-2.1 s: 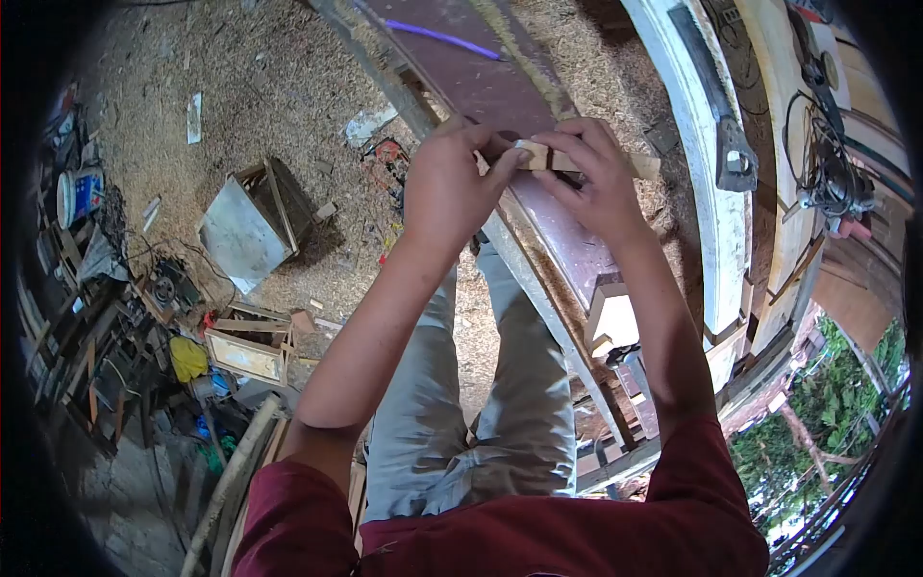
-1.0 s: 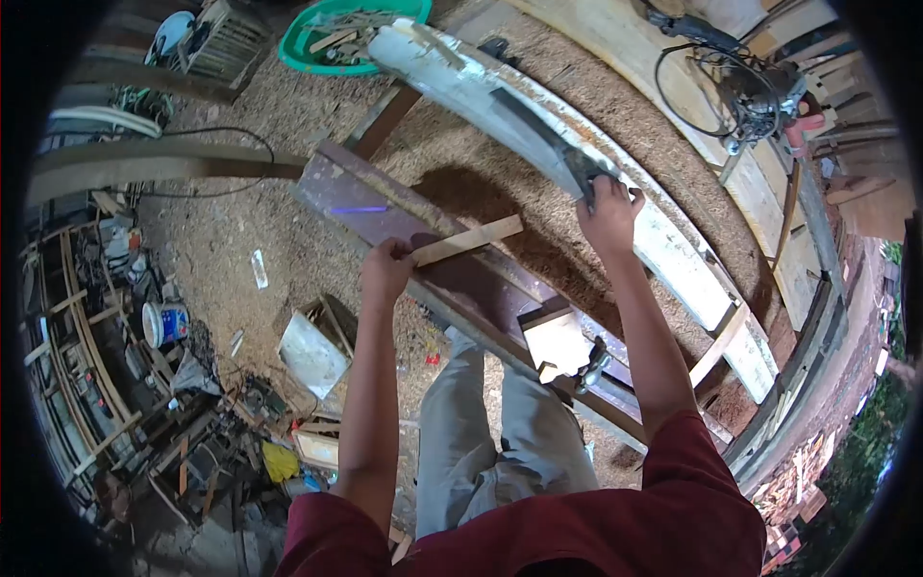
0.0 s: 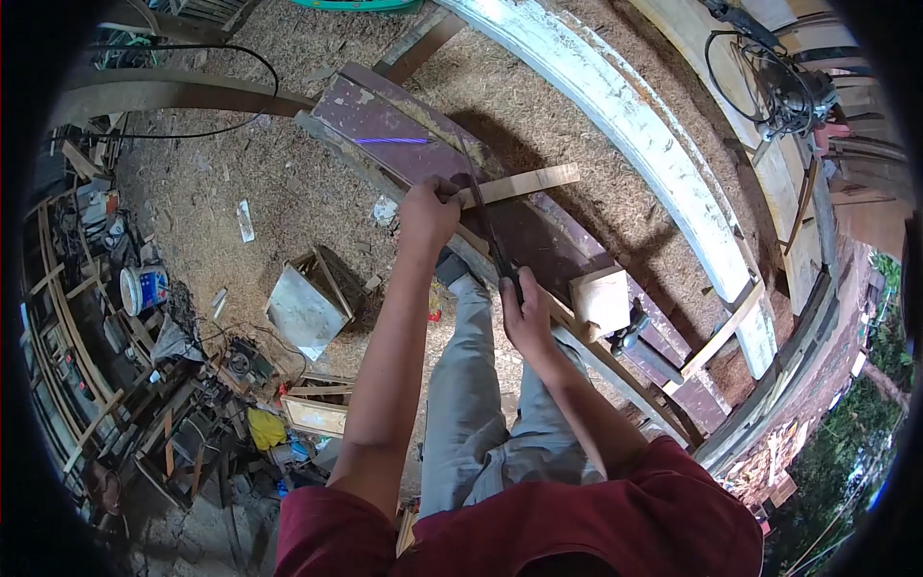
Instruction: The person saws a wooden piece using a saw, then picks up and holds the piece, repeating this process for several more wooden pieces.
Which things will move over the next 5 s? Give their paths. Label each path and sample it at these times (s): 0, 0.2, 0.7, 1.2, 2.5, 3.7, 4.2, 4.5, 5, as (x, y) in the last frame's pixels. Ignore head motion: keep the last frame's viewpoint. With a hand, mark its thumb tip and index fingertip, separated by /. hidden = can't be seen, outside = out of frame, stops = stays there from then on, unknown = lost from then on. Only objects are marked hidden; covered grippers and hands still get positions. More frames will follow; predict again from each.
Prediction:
long light wooden strip: (519, 185) (519, 185) (519, 185) (519, 185) (518, 185) (494, 188) (492, 185) stops
dark hand saw: (490, 235) (488, 226) (494, 252) (494, 252) (493, 244) (480, 135) (482, 130) (486, 131) (496, 143)
small pointed wooden block: (466, 198) (468, 198) (466, 197) (466, 199) (467, 197) (458, 197) (382, 127) (379, 117) (377, 117)
left hand: (459, 198)/(449, 193) (460, 199)/(450, 193) (459, 197)/(449, 189) (458, 198)/(451, 192) (458, 198)/(450, 191) (448, 199)/(445, 198) (377, 135)/(371, 137) (370, 122)/(354, 123) (468, 215)/(463, 196)
right hand: (504, 281)/(511, 283) (501, 284)/(505, 279) (502, 298)/(509, 302) (506, 306)/(512, 310) (503, 296)/(507, 302) (506, 194)/(525, 172) (505, 191)/(528, 172) (504, 191)/(530, 174) (503, 189)/(530, 182)

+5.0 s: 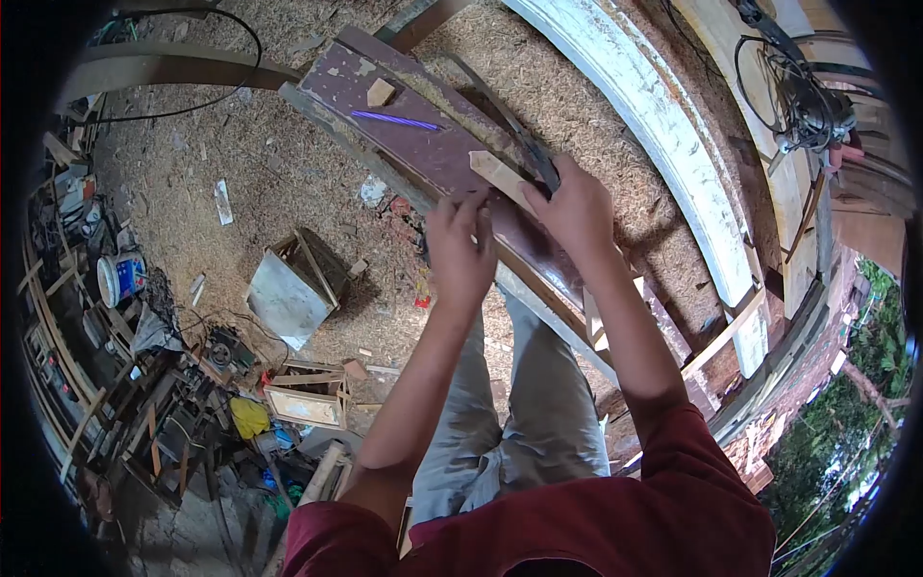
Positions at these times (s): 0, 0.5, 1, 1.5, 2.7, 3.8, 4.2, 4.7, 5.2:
long light wooden strip: (505, 179) (529, 175) stops
dark hand saw: (518, 130) (560, 122) (636, 135) (598, 181) (592, 197) (587, 204) (580, 187) (575, 183) (606, 157)
left hand: (485, 213)/(481, 191) (550, 196)/(510, 159) (527, 198)/(518, 157) (507, 136)/(456, 105) (476, 125)/(415, 121) stops
right hand: (526, 185)/(556, 179) (586, 177)/(580, 171) (641, 199)/(643, 202) (635, 248)/(634, 242) (627, 253)/(628, 249) (610, 260)/(611, 263) (624, 242)/(625, 265) (616, 236)/(627, 254) (643, 228)/(636, 227)

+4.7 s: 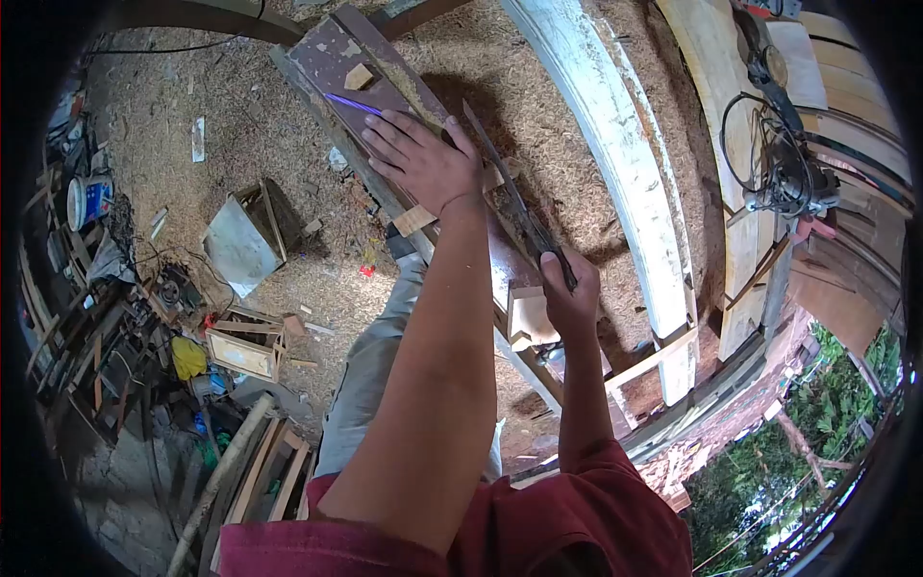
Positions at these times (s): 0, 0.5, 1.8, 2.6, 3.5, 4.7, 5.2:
dark hand saw: (516, 199) (557, 178) (520, 207) (517, 207) (520, 217) (524, 219) (523, 193)
right hand: (543, 255)/(551, 273) (575, 252)/(570, 249) (551, 258)/(554, 278) (543, 257)/(549, 273) (557, 275)/(560, 289) (558, 279)/(556, 291) (553, 247)/(556, 265)

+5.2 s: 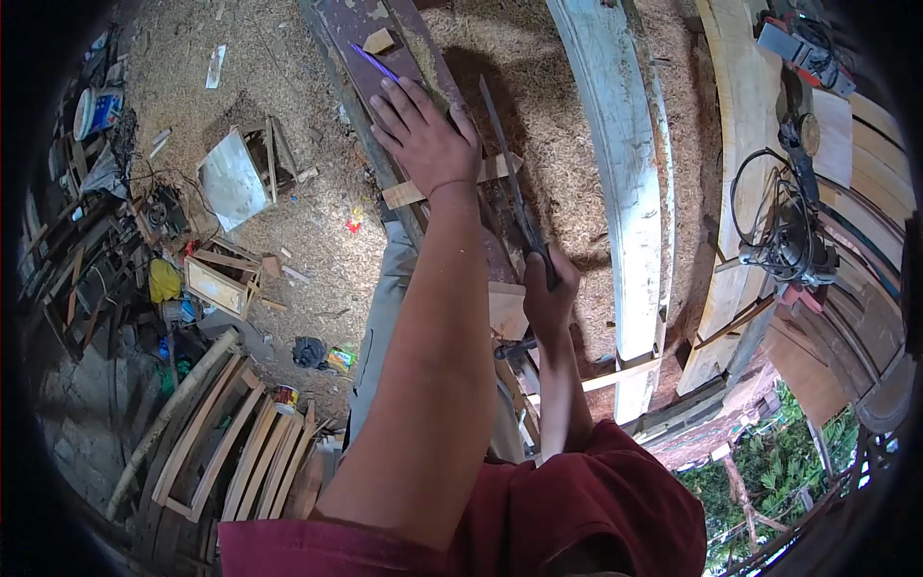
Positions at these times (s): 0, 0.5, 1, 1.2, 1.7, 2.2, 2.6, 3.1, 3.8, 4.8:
dark hand saw: (516, 193) (506, 199) (504, 198) (502, 197) (506, 204) (507, 206) (507, 205) (508, 201) (510, 214) (511, 213)
right hand: (534, 254)/(532, 272) (523, 262)/(523, 276) (520, 262)/(521, 272) (513, 268)/(516, 277) (525, 263)/(521, 278) (521, 267)/(518, 271) (520, 269)/(520, 277) (520, 258)/(522, 268) (524, 285)/(521, 288) (526, 284)/(520, 296)

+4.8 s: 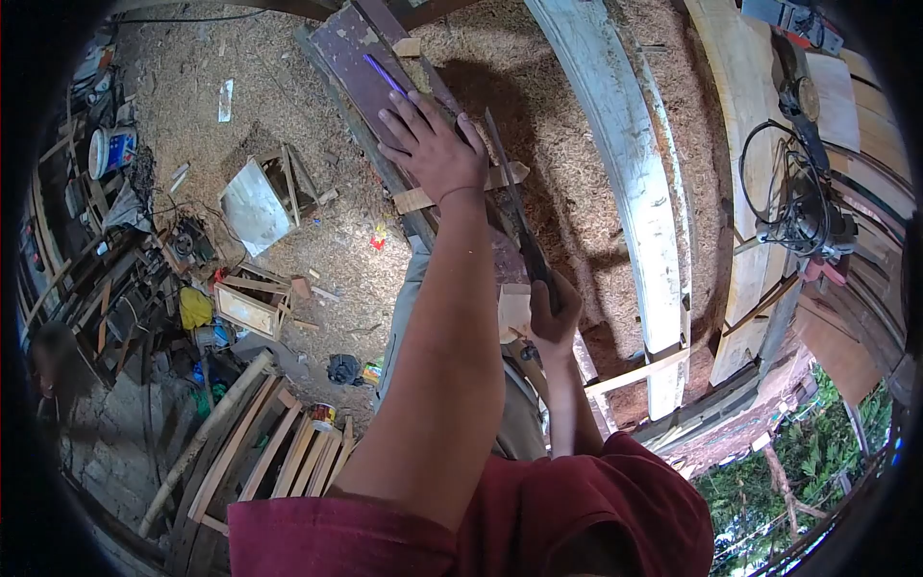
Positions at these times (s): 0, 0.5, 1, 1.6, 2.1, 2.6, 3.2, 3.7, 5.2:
dark hand saw: (518, 213) (517, 212) (517, 209) (513, 196) (509, 190) (508, 195) (534, 183) (519, 218) (520, 209)
right hand: (539, 282)/(534, 294) (536, 277)/(532, 290) (532, 273)/(533, 288) (536, 258)/(532, 272) (530, 245)/(526, 259) (521, 255)/(522, 265) (546, 257)/(541, 270) (534, 283)/(538, 298) (541, 270)/(547, 279)

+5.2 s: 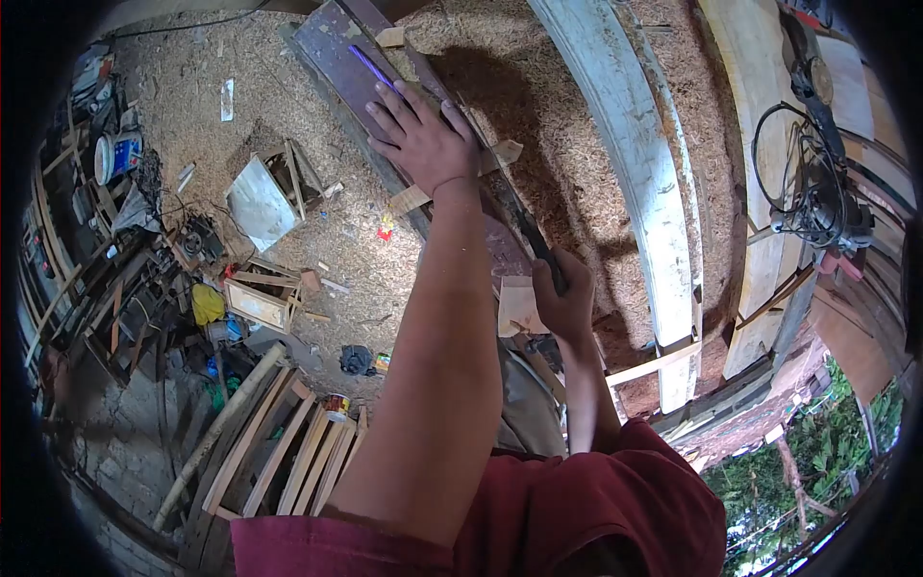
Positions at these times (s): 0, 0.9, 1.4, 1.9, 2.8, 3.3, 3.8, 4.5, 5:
dark hand saw: (515, 199) (514, 193) (519, 200) (516, 195) (518, 197) (520, 207) (507, 180) (513, 191) (520, 219)
right hand: (538, 264)/(544, 273) (531, 252)/(536, 259) (539, 263)/(546, 275) (533, 258)/(537, 259) (538, 264)/(540, 266) (537, 273)/(543, 280) (528, 251)/(531, 259) (520, 244)/(526, 250) (535, 284)/(536, 298)

